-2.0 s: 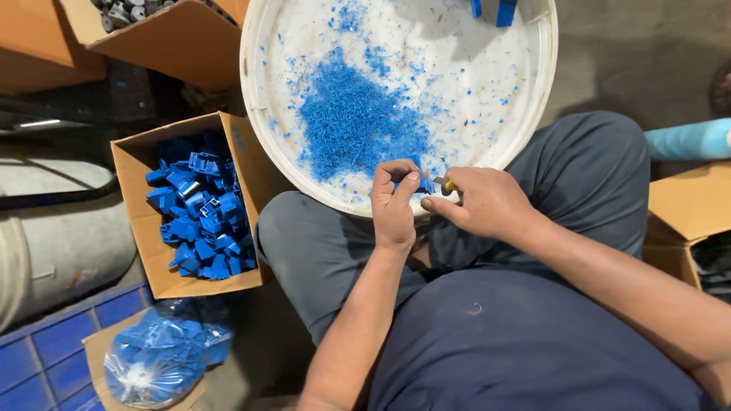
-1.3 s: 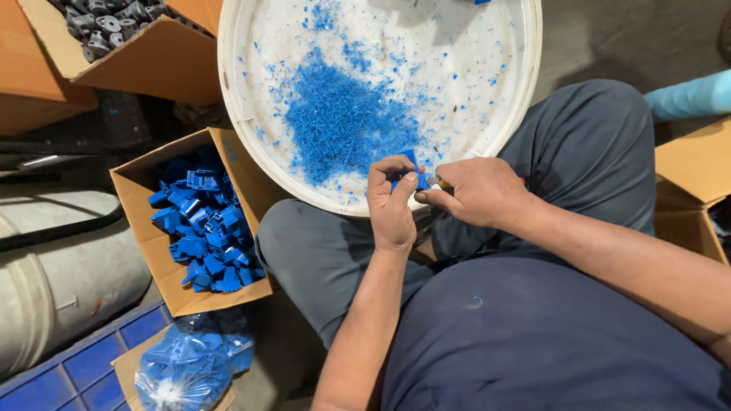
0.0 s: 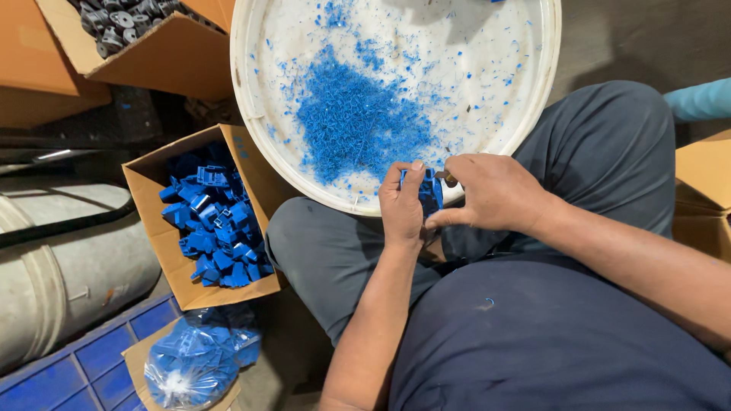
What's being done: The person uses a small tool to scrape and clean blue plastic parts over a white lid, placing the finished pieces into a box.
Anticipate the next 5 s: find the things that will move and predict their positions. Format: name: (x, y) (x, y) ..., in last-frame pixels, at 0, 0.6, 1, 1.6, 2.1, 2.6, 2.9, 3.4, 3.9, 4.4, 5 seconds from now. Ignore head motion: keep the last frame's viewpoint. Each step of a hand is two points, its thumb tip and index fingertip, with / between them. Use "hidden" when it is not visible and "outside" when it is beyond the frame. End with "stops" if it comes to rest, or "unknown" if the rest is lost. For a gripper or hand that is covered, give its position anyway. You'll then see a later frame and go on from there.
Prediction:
blue plastic part: (428, 188) (431, 186) (432, 185) (435, 183) (436, 183) (433, 179) (431, 180) (424, 178) (418, 172) (421, 170) (429, 177)
small yellow-handled knife: (448, 176) (451, 193) (453, 180) (457, 178) (455, 179) (455, 180) (454, 185) (458, 192) (454, 175) (457, 177) (456, 151)
left hand: (418, 164)/(421, 173) (424, 161)/(425, 173) (426, 159)/(429, 171) (427, 156)/(431, 170) (427, 156)/(431, 169) (424, 153)/(427, 166) (419, 154)/(423, 166) (401, 153)/(407, 160) (392, 162)/(397, 160) (397, 161)/(401, 160) (409, 149)/(414, 155)
right hand: (432, 227)/(453, 180) (435, 221)/(462, 195) (436, 218)/(465, 189) (439, 214)/(462, 182) (440, 215)/(465, 184) (438, 213)/(468, 184) (438, 211)/(469, 189) (432, 205)/(465, 200) (427, 193)/(461, 185) (434, 189)/(465, 189) (456, 149)/(464, 150)

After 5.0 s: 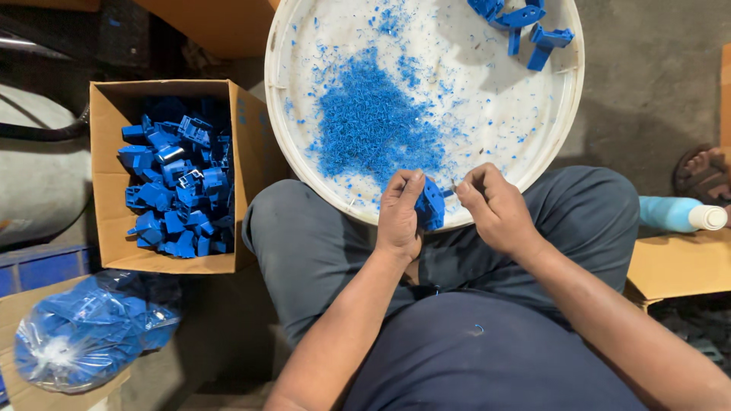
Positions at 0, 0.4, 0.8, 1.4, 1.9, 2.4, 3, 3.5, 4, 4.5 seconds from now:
small yellow-handled knife: (459, 188) (453, 188) (451, 201) (449, 209) (446, 209) (442, 213) stops
left hand: (418, 174)/(421, 181) (425, 179)/(427, 190) (420, 178)/(421, 189) (409, 171)/(411, 185) (409, 172)/(410, 186) (409, 173)/(410, 190) stops
right hand: (461, 187)/(466, 190) (449, 186)/(457, 187) (444, 207)/(454, 206) (424, 230)/(442, 208) (423, 228)/(443, 208) (421, 229)/(441, 215) (420, 224)/(441, 207) (421, 226)/(441, 207) (420, 227)/(436, 208) (416, 236)/(435, 210)

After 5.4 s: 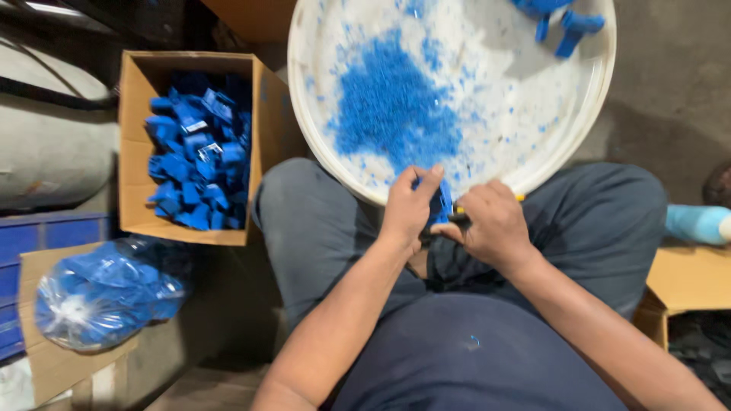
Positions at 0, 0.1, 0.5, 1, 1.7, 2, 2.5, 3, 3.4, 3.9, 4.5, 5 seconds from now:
blue plastic part: (441, 201) (442, 199) (435, 184) (433, 173) (432, 185) stops
small yellow-handled knife: (460, 209) (462, 210) (460, 195) (463, 165) (445, 177) (447, 178) (449, 182) (446, 180) (446, 183) (448, 198) (447, 186) (447, 185)
left hand: (438, 173)/(434, 189) (436, 174)/(433, 186) (440, 156)/(430, 167) (432, 144)/(435, 142) (439, 139)/(438, 142) (442, 143)/(438, 144) (446, 147)/(437, 146) (444, 146)/(432, 146) stops
right hand: (435, 233)/(466, 216) (436, 231)/(462, 220) (433, 195)/(450, 187) (449, 174)/(456, 171) (419, 210)/(443, 176) (418, 211)/(449, 180) (421, 211)/(452, 190) (416, 211)/(448, 186) (417, 212)/(450, 193) (418, 210)/(452, 204) (418, 210)/(449, 194) (417, 211)/(450, 192)

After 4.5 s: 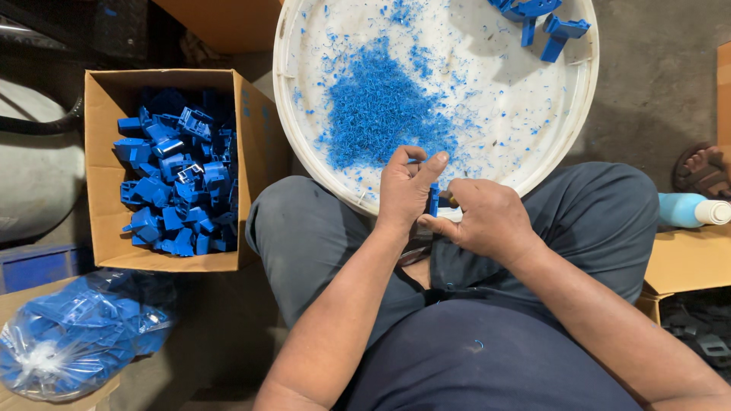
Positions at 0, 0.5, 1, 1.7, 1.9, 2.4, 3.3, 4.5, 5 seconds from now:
blue plastic part: (433, 200) (432, 199) (434, 197) (434, 199) (434, 199) (436, 200) (433, 192) (443, 187) (444, 187)
small yellow-handled knife: (450, 196) (450, 195) (451, 205) (453, 207) (454, 205) (454, 214) (464, 193) stops
left hand: (445, 158)/(428, 159) (442, 158)/(427, 159) (441, 156)/(426, 159) (441, 155)/(424, 158) (442, 156)/(425, 158) (442, 158)/(424, 159) (426, 154)/(431, 167) (438, 158)/(440, 180) (439, 157)/(439, 182)
right hand: (423, 222)/(451, 203) (422, 223)/(453, 201) (424, 222)/(454, 213) (423, 221)/(456, 211) (423, 223)/(454, 209) (424, 223)/(460, 221) (441, 199)/(453, 201) (433, 211)/(461, 197) (434, 212)/(466, 193)

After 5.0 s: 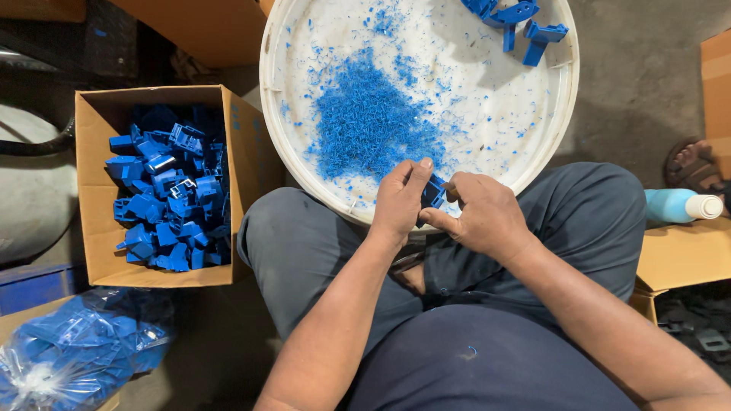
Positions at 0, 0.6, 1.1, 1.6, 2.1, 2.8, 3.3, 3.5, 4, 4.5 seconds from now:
blue plastic part: (432, 192) (433, 187) (424, 174) (424, 173) (422, 188) stops
small yellow-handled knife: (450, 191) (450, 197) (450, 188) (448, 194) (439, 208) (443, 199) (444, 200) (445, 200) (447, 199) (458, 170)
left hand: (426, 162)/(427, 186) (428, 163)/(424, 182) (421, 177)/(417, 178) (425, 181)/(422, 180) (429, 167)/(421, 175) (416, 154)/(415, 180) (419, 154)/(418, 178) (419, 155)/(418, 181) (424, 158)/(422, 180) (413, 153)/(417, 175)
right hand: (423, 217)/(454, 197) (430, 205)/(452, 215) (423, 204)/(450, 199) (425, 201)/(454, 209) (423, 214)/(446, 219) (437, 201)/(436, 194) (438, 202)/(437, 195) (438, 202)/(436, 195) (433, 206)/(437, 192) (462, 176)/(453, 164)

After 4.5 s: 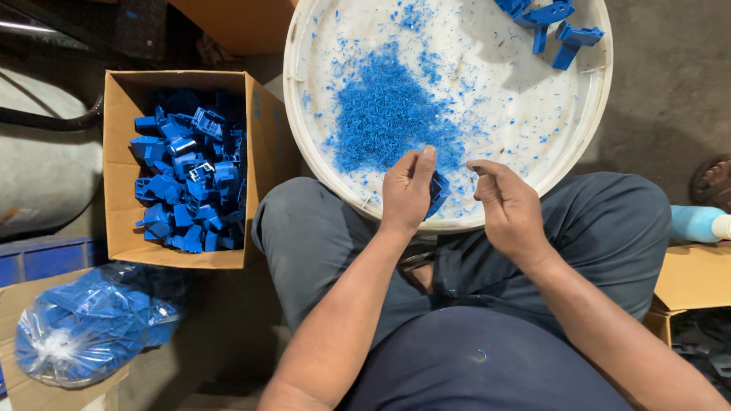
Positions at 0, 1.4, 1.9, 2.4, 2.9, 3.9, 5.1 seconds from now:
small yellow-handled knife: (476, 171) (458, 193) (454, 211) (459, 201) (455, 216) (458, 204) (461, 197)
left hand: (431, 151)/(433, 174) (450, 161)/(441, 181) (446, 160)/(439, 179) (445, 158)/(438, 179) (442, 158)/(436, 178) (440, 159)/(434, 182) (411, 151)/(417, 165)
right hand: (480, 178)/(471, 165) (434, 230)/(462, 197) (432, 224)/(460, 216) (432, 227)/(460, 205) (432, 225)/(460, 220) (431, 225)/(459, 207) (433, 208)/(464, 211)

